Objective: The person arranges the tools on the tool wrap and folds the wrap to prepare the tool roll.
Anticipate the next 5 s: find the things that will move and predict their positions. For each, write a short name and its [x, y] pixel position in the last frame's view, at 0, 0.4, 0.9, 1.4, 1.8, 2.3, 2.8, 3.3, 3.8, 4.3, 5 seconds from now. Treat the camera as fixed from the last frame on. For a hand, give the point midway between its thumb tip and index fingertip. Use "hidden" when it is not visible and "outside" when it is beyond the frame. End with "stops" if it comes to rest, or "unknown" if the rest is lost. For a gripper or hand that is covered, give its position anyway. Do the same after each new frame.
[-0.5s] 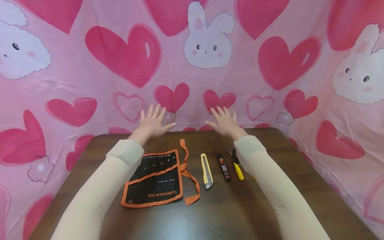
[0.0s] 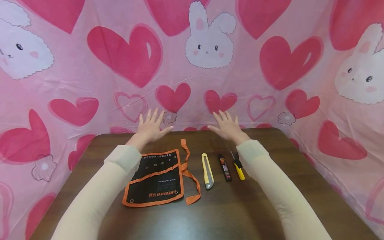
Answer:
left hand: [167, 119] [163, 121] [160, 126] [159, 133] [158, 139] [155, 149] [152, 156] [151, 161] [150, 163] [150, 165] [148, 166]
right hand: [211, 119] [211, 122] [210, 128] [209, 136] [208, 144] [207, 151] [205, 159] [206, 165] [206, 171] stops

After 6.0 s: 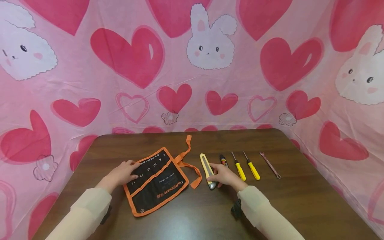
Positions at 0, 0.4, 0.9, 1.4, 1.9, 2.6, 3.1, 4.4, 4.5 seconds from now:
left hand: [138, 173] [137, 176] [136, 178] [138, 181] stops

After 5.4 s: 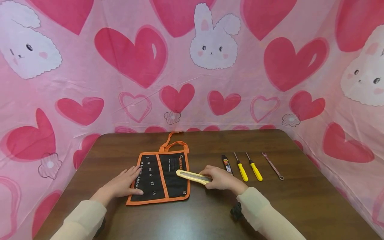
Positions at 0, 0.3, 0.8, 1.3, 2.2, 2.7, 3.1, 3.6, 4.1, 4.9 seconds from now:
yellow utility knife: [194, 177] [191, 183] [188, 186] [184, 189] [176, 190] [173, 191] [173, 191] [173, 192] stops
right hand: [202, 184] [199, 187] [196, 188] [192, 191] [180, 193] [174, 195] [172, 196] [172, 196] [177, 190] [192, 168]

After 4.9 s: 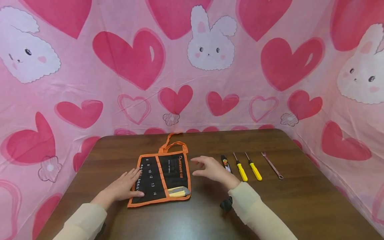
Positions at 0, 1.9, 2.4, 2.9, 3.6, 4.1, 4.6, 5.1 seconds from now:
black voltage tester pen: [226, 165] [226, 165] [227, 168] [227, 167] [223, 167] [217, 162] [209, 161] [201, 163]
right hand: [191, 169] [226, 164] [227, 168] [227, 171] [227, 173] [222, 169] [214, 167] [204, 167]

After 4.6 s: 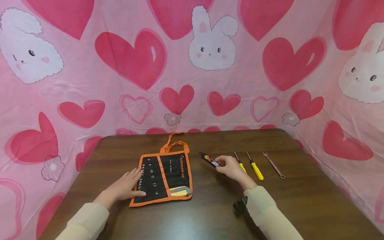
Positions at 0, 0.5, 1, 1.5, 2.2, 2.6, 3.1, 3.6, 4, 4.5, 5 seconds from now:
black voltage tester pen: [211, 161] [202, 163] [194, 169] [188, 175] [184, 179] [181, 180] [178, 181] [177, 181] [178, 179] [176, 181] [175, 183]
right hand: [215, 167] [205, 167] [197, 173] [192, 178] [188, 181] [185, 182] [182, 183] [182, 184] [182, 182] [181, 184] [179, 184]

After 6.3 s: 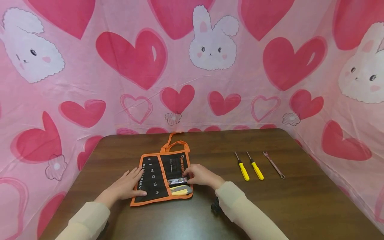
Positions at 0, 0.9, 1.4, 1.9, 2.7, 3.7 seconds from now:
right hand: [184, 182] [181, 182] [176, 183] [171, 183] [168, 185] [175, 168]

